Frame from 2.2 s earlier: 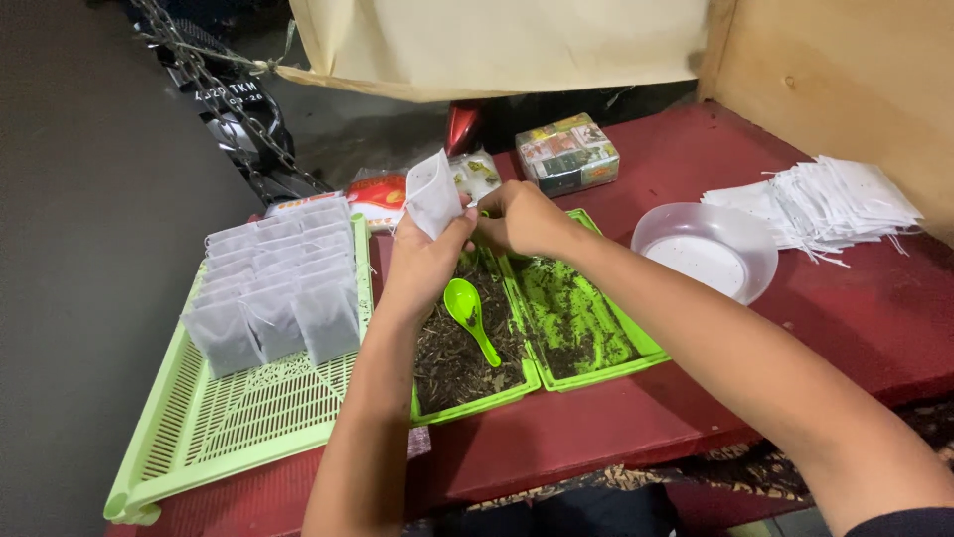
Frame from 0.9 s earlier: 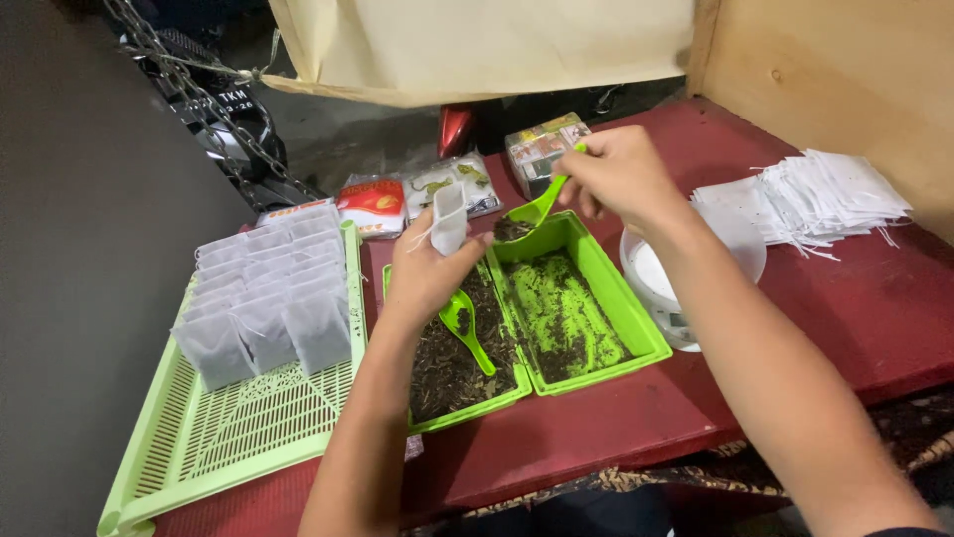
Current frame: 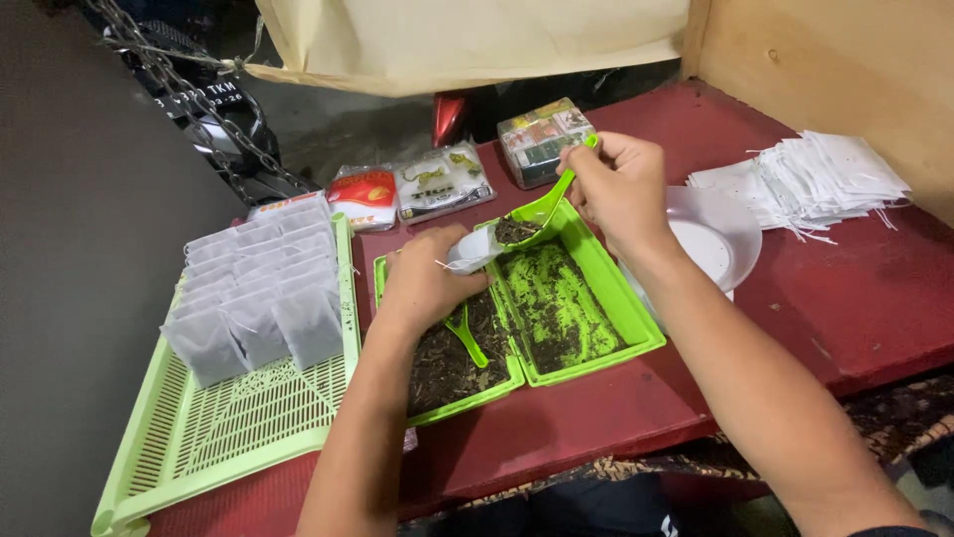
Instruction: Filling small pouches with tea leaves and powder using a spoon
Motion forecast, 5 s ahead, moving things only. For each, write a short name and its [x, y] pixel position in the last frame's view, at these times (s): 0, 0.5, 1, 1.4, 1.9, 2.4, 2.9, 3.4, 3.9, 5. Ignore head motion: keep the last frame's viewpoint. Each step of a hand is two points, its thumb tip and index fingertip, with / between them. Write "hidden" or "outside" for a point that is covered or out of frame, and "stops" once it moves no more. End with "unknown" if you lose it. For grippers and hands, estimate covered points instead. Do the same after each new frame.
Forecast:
white drawstring tea pouch: [474, 249] [480, 250] [477, 243] [471, 241] [465, 239] [460, 235] [464, 235] [464, 234] [465, 233] [466, 223]
green plastic spoon: [543, 206] [536, 211] [522, 203] [514, 195] [505, 194] [498, 188] [509, 175] [510, 174] [511, 173] [572, 260]
left hand: [485, 282]/[473, 252] [490, 283]/[477, 246] [491, 275]/[472, 241] [491, 273]/[468, 240] [493, 270]/[461, 235] [489, 257]/[454, 228] [492, 258]/[461, 229] [491, 260]/[462, 230] [493, 258]/[461, 230] [453, 209]/[482, 201]
right hand: [573, 150]/[570, 168] [553, 173]/[553, 193] [539, 174]/[530, 185] [542, 173]/[530, 180] [536, 180]/[524, 180] [534, 176]/[519, 173] [550, 160]/[536, 156] [550, 157]/[537, 154] [550, 159]/[536, 155] [529, 196]/[524, 205]

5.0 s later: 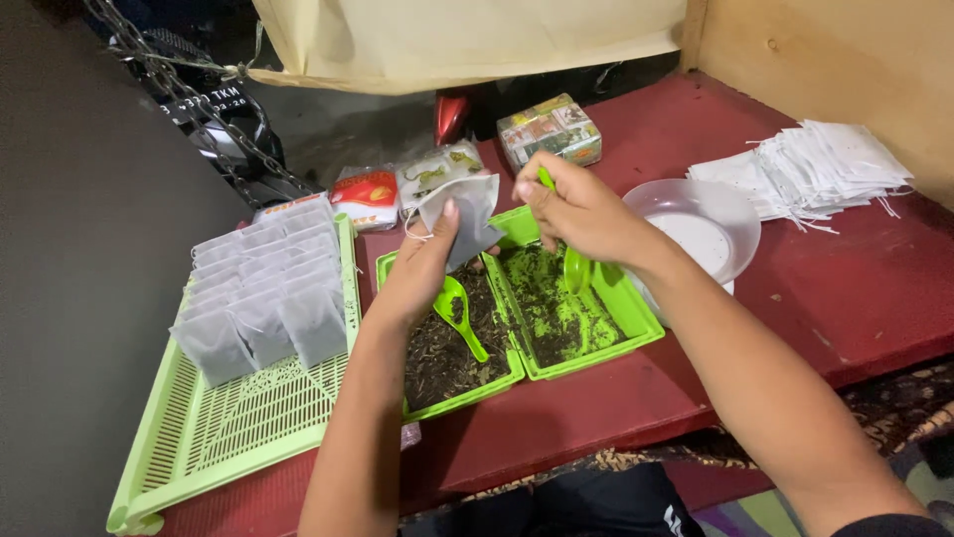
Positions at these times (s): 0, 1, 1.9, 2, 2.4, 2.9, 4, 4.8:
white drawstring tea pouch: [465, 216] [471, 210] [459, 202] [458, 202] [471, 211] [477, 211] [485, 216] [473, 194]
green plastic spoon: [571, 251] [565, 252] [585, 308] stops
left hand: [452, 202]/[481, 194] [505, 237]/[501, 214] [472, 209]/[463, 204] [467, 209]/[460, 202] [491, 221]/[482, 198] [479, 216]/[472, 216] [483, 216]/[482, 205] [488, 222]/[482, 210]
right hand: [527, 188]/[522, 196] [517, 207]/[512, 213] [523, 250]/[520, 250] [524, 257]/[527, 252] [497, 224]/[500, 220] [506, 216]/[506, 217] [502, 212]/[510, 212] [484, 249]/[484, 218]

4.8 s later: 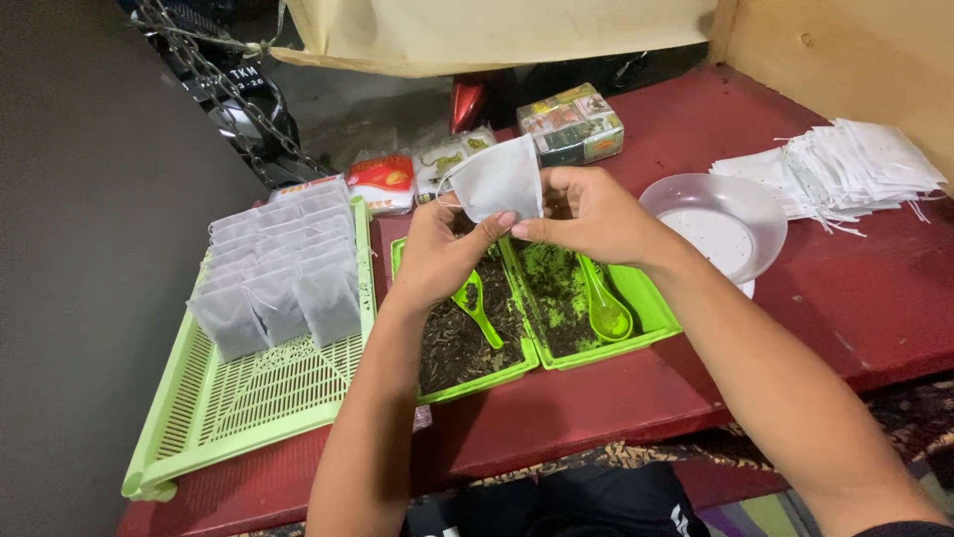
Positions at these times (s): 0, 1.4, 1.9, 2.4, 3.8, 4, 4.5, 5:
white drawstring tea pouch: [499, 182] [511, 193] [517, 222] [510, 193] stops
left hand: [512, 211]/[507, 198] [507, 215]/[498, 192] [512, 229]/[506, 205] [510, 229]/[498, 208] [505, 221]/[495, 217] [520, 230]/[503, 211] [505, 215]/[499, 211] [506, 213]/[499, 205]
right hand: [508, 238]/[509, 206] [523, 211]/[525, 192] [531, 221]/[517, 201] [522, 232]/[513, 204] [520, 214]/[526, 200] [519, 210]/[520, 194] [520, 216]/[516, 197] [520, 208]/[518, 201]

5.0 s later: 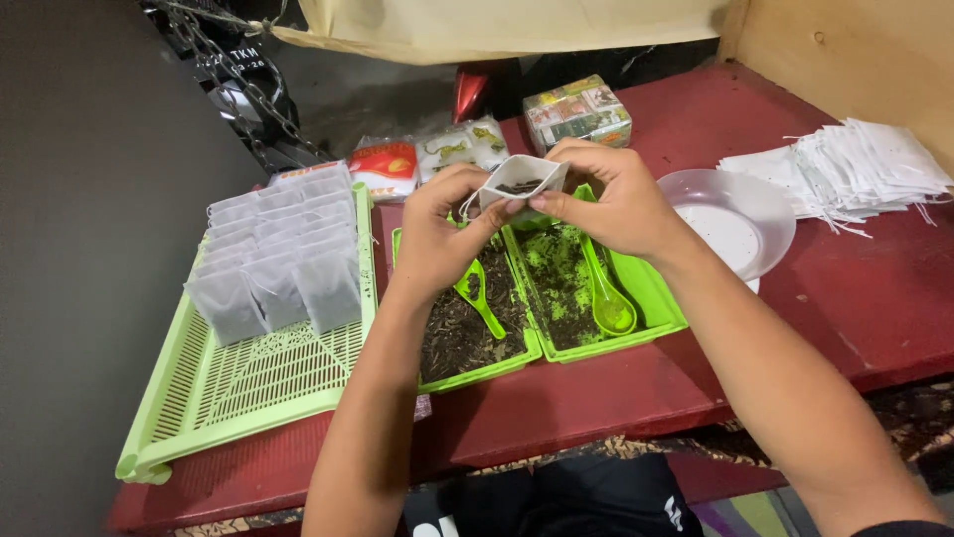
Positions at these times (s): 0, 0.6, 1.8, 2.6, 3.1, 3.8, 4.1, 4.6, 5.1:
white drawstring tea pouch: [522, 183] [532, 172] [512, 165] [503, 175] [496, 171] [500, 173] stops
green plastic spoon: [607, 297] [607, 297] [607, 297] [607, 297] [584, 284] [559, 217] [553, 235] [601, 312] [580, 249]
left hand: [518, 202]/[511, 192] [527, 213]/[514, 194] [533, 243]/[506, 185] [528, 224]/[499, 180] [526, 217]/[486, 169] [528, 224]/[493, 170] [529, 223]/[497, 173] [526, 223]/[497, 182] [529, 223]/[500, 184]
right hand: [532, 196]/[531, 190] [536, 207]/[531, 180] [529, 206]/[539, 208] [576, 260]/[570, 242] [573, 252]/[564, 244] [575, 210]/[574, 200] [583, 248]/[579, 238] [644, 308]/[646, 319] [638, 262]/[613, 255]

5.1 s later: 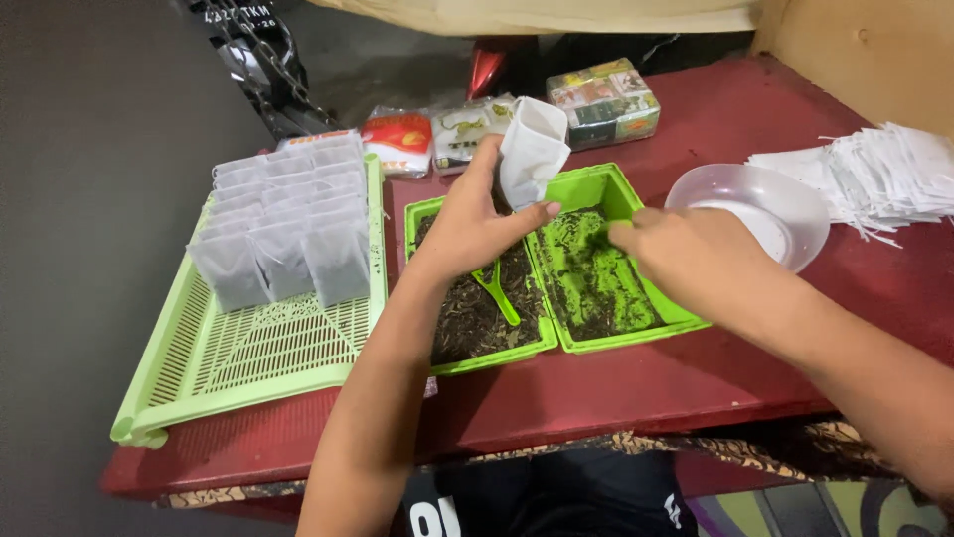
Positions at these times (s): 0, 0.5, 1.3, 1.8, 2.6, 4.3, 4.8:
green plastic spoon: [602, 237] [608, 330] [598, 301] [588, 283] [635, 144] hidden hidden
left hand: [556, 206]/[527, 162] [556, 205]/[532, 155] [542, 200]/[514, 159] [541, 197]/[509, 162] [541, 216]/[518, 177] [542, 217]/[519, 174] [541, 216]/[513, 182]
right hand: [661, 255]/[635, 246] [609, 343]/[629, 337] [555, 256]/[581, 257] [575, 233]/[585, 244] [653, 56]/[683, 78] unknown

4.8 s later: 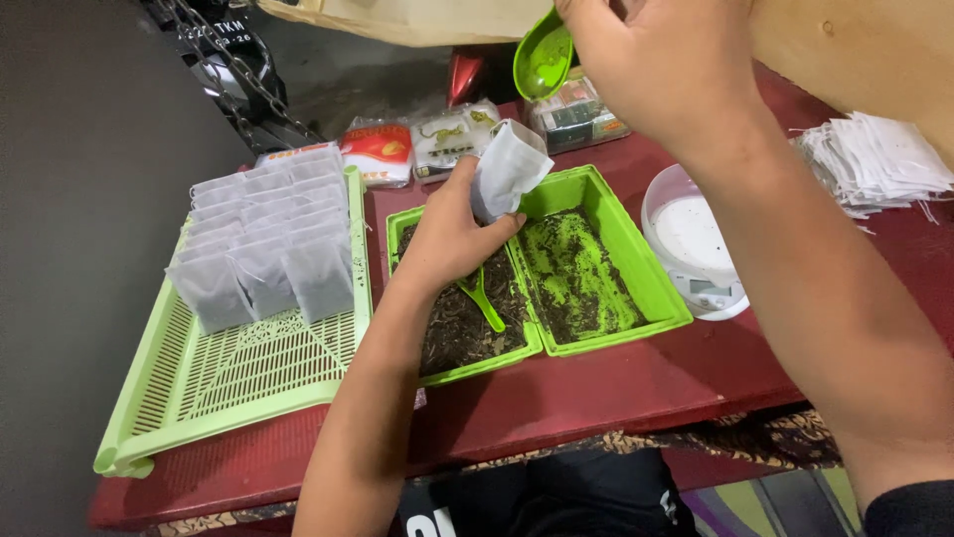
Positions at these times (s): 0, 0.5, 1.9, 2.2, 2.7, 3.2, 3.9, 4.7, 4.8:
green plastic spoon: hidden [594, 91] [589, 285] [594, 245] [553, 230] [586, 291] [565, 221] [567, 242] [567, 252]

